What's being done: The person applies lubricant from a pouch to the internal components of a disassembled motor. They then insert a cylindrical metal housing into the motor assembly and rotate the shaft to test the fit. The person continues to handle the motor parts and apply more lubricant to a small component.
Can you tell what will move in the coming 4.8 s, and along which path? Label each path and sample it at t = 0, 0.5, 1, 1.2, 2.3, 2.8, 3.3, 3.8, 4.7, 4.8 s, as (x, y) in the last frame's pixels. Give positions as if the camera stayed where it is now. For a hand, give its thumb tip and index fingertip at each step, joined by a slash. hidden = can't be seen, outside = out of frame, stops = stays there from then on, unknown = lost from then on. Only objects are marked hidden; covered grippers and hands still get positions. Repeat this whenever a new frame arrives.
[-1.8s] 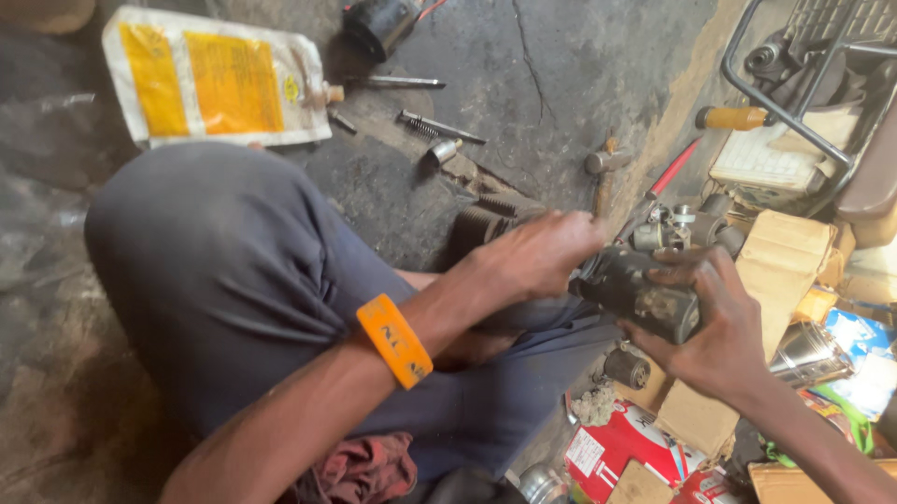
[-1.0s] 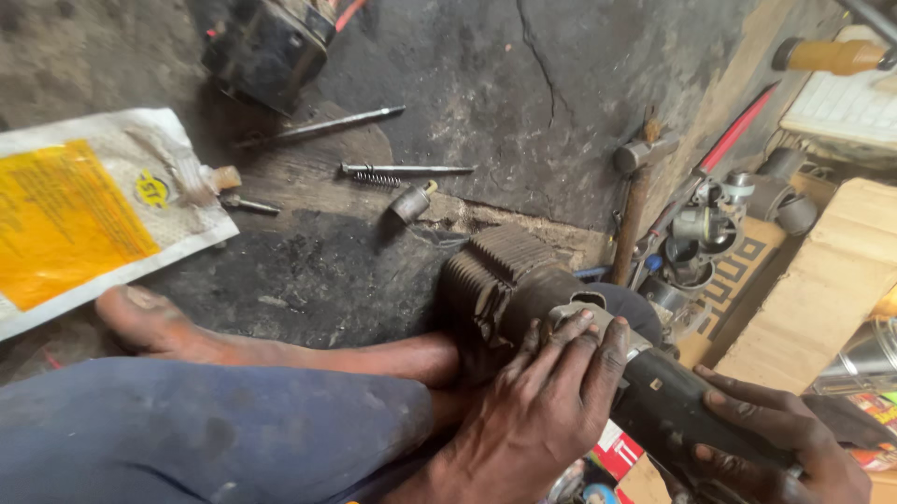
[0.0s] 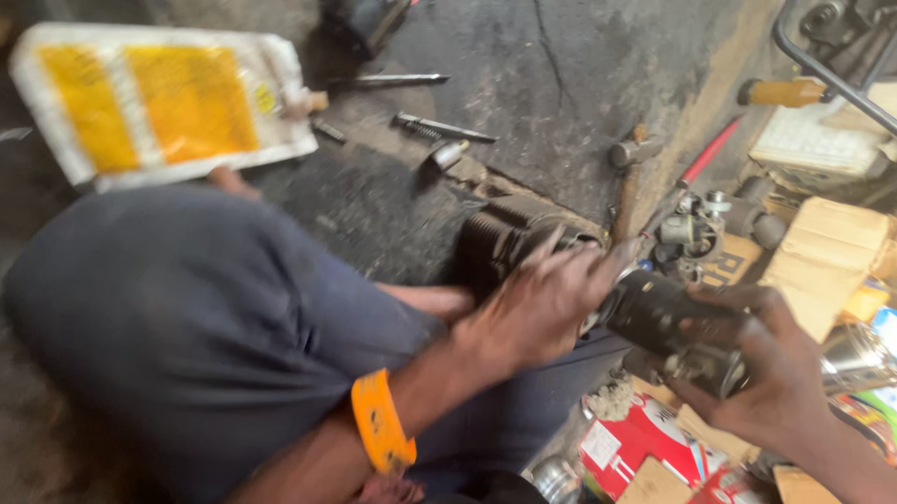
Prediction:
black cylindrical motor housing: (676, 330) (684, 324) (693, 326) (701, 326) (676, 332) (649, 367) (652, 343) (664, 348) (666, 365) (668, 356)
silver motor drive-end assembly: (586, 277) (594, 285) (592, 289) (595, 291) (595, 285) (588, 246) (582, 279) (568, 297) stops
left hand: (575, 303)/(621, 247) (608, 306)/(620, 246) (604, 308)/(621, 247) (609, 312)/(617, 252) (582, 291)/(607, 259) (574, 278)/(588, 254) (569, 301)/(595, 257) (565, 305)/(604, 268) stops
right hand: (665, 369)/(694, 323) (665, 355)/(712, 311) (675, 358)/(720, 313) (685, 361)/(732, 320) (652, 365)/(702, 310) (679, 384)/(694, 360) (652, 376)/(674, 337) (640, 380)/(705, 326) (651, 400)/(735, 311) (639, 394)/(716, 319)

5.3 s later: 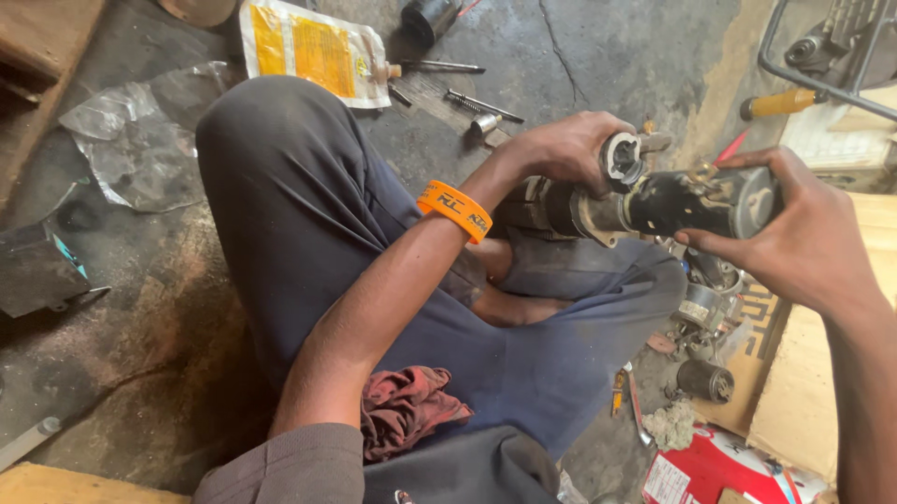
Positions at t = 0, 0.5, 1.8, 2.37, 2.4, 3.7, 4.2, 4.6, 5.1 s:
black cylindrical motor housing: (704, 203) (745, 292) (644, 321) (646, 327) (648, 327) (771, 251) (751, 237) (771, 262) (662, 337)
silver motor drive-end assembly: (603, 193) (617, 198) (647, 219) (649, 219) (649, 220) (638, 218) (634, 221) (637, 215) (648, 218)
left hand: (602, 197)/(627, 163) (593, 202)/(620, 157) (628, 238)/(673, 194) (629, 242)/(675, 196) (629, 242)/(676, 196) (611, 219)/(643, 173) (608, 226)/(634, 182) (628, 248)/(669, 183) (630, 252)/(668, 184)
right hand: (685, 242)/(734, 174) (789, 329)/(789, 280) (688, 337)/(648, 297) (690, 339)/(653, 301) (692, 339)/(654, 302) (760, 270)/(795, 221) (736, 261)/(780, 206) (753, 287)/(804, 234) (691, 362)/(690, 319)

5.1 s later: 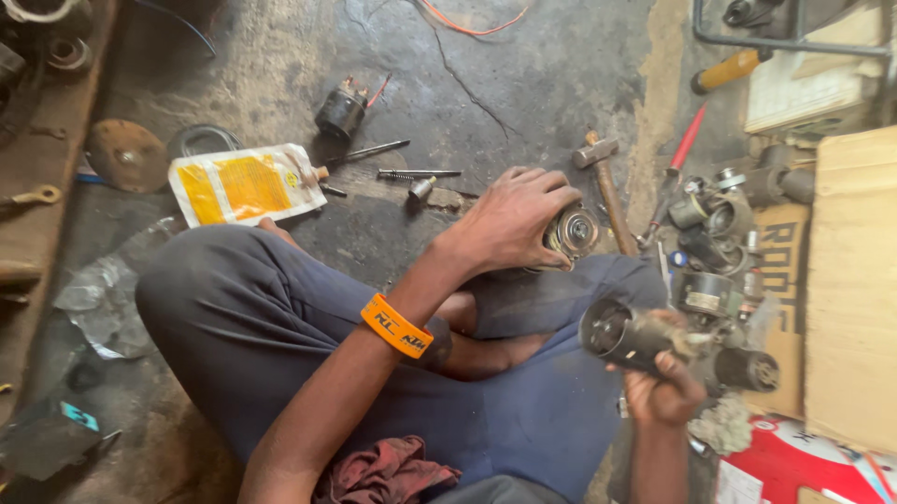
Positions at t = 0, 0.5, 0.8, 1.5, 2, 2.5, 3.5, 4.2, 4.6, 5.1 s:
black cylindrical motor housing: (634, 337) (606, 341) (610, 342) (607, 342) (642, 327) (682, 231) (657, 224) (655, 225) (647, 224) (641, 226)
left hand: (563, 269)/(577, 195) (569, 265)/(581, 188) (577, 266)/(574, 197) (572, 264)/(574, 198) (556, 268)/(584, 189) (561, 271)/(585, 197) (588, 275)/(600, 200) (587, 272)/(602, 206) (588, 267)/(601, 204) (597, 265)/(602, 205)
right hand: (664, 358)/(658, 311) (637, 360)/(624, 318) (640, 361)/(626, 319) (638, 361)/(624, 320) (664, 353)/(671, 303) (676, 262)/(699, 196) (657, 255)/(671, 186) (657, 260)/(670, 189) (650, 259)/(659, 190) (641, 261)/(652, 195)

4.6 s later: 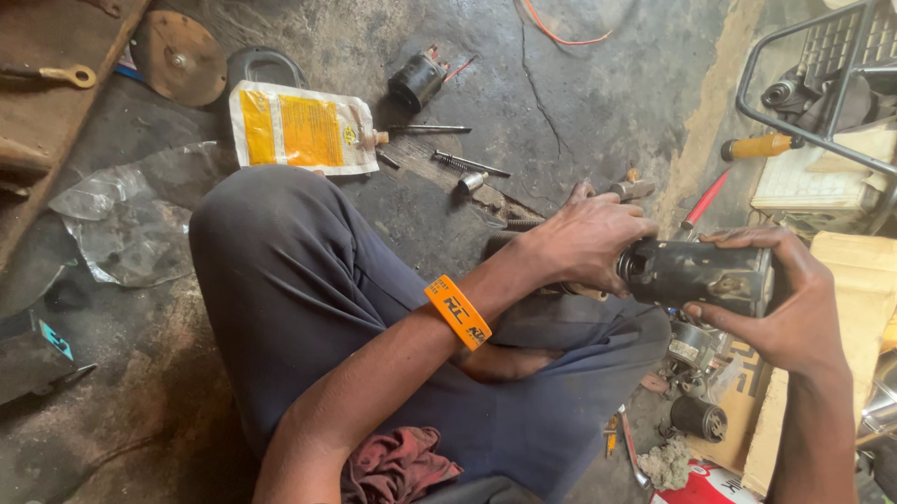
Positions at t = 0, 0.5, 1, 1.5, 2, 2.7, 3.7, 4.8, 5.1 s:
black cylindrical motor housing: (699, 277) (694, 277) (698, 278) (698, 274) (705, 267) (719, 292) (673, 262) (655, 269) (657, 267)
silver motor drive-end assembly: (614, 266) (612, 267) (615, 269) (614, 267) (624, 263) (614, 252) (597, 257) (586, 267) (589, 264)
left hand: (617, 299)/(647, 242) (627, 299)/(647, 242) (632, 300)/(649, 241) (629, 297)/(649, 238) (636, 291)/(651, 233) (625, 247)/(637, 231) (625, 253)/(632, 236) (597, 262)/(613, 238) (597, 253)/(617, 224)
right hand: (691, 311)/(723, 248) (682, 310)/(715, 251) (685, 310)/(720, 249) (683, 306)/(718, 244) (697, 301)/(733, 240) (697, 324)/(745, 261) (657, 287)/(696, 230) (641, 292)/(673, 245) (637, 279)/(684, 248)

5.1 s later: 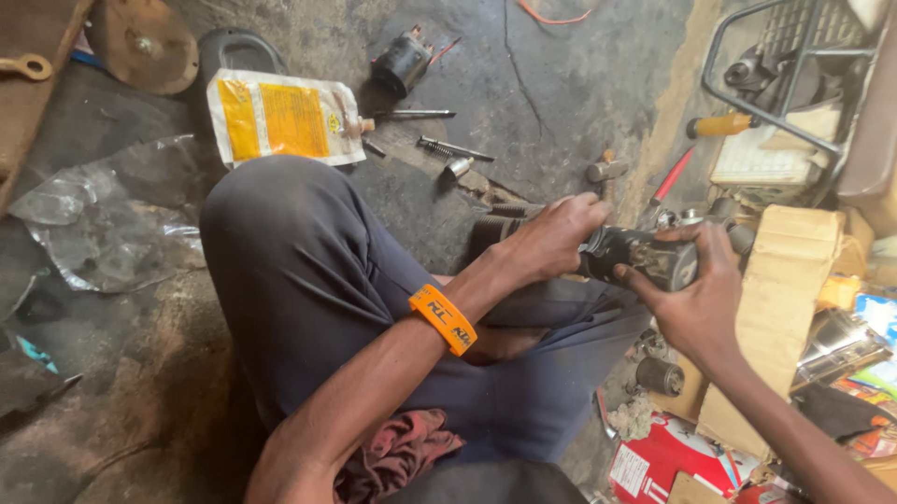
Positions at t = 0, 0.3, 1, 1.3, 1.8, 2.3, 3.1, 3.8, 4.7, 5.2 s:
black cylindrical motor housing: (642, 259) (636, 262) (634, 263) (637, 273) (649, 272) (656, 288) (641, 262) (631, 266) (643, 275) (672, 284)
left hand: (582, 244)/(602, 216) (581, 259)/(601, 227) (559, 265)/(593, 208) (555, 267)/(601, 212) (567, 256)/(607, 198) (585, 278)/(605, 219) (567, 245)/(582, 218) (565, 249)/(583, 220) (578, 282)/(602, 232) (587, 284)/(603, 238)
right hand: (623, 270)/(667, 241) (625, 287)/(655, 246) (628, 295)/(643, 248) (625, 296)/(651, 256) (636, 294)/(674, 229) (687, 266)/(717, 198) (621, 284)/(657, 244) (611, 285)/(649, 248) (713, 272)/(721, 208) (625, 309)/(683, 256)

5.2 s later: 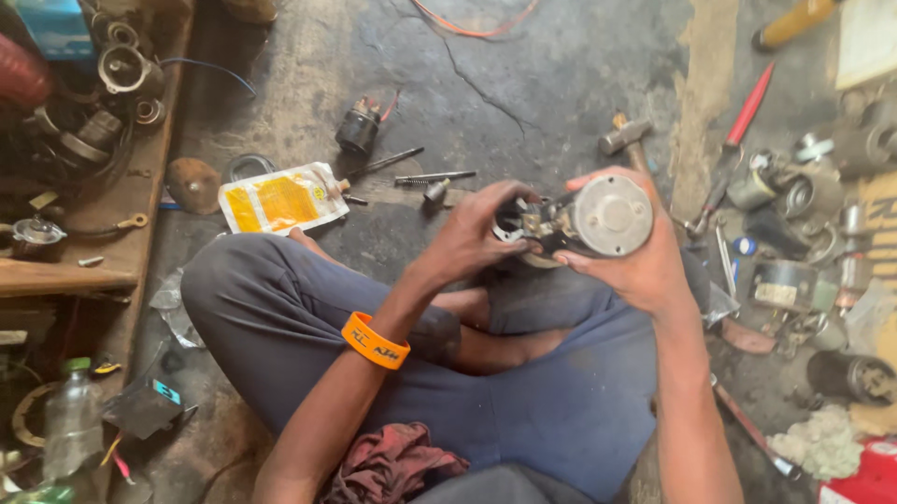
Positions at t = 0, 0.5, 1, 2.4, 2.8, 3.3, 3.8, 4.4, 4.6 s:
long steel through-bolt: (435, 176) (435, 176) (435, 176) (433, 180) (435, 181) (420, 166) (389, 160) stops
left hand: (536, 252)/(532, 203) (469, 270)/(466, 196) (301, 347)/(268, 295) (402, 177)/(411, 176) (414, 193)/(424, 183) (393, 161)/(400, 160) (483, 181)/(478, 167) (372, 145)/(381, 142) (377, 149)/(384, 152)
right hand: (558, 262)/(593, 185) (581, 275)/(642, 205) (609, 352)/(674, 318) (551, 399)/(574, 349) (551, 403)/(571, 352) (545, 400)/(571, 356) (533, 275)/(588, 232) (529, 275)/(579, 236) (533, 289)/(569, 252)

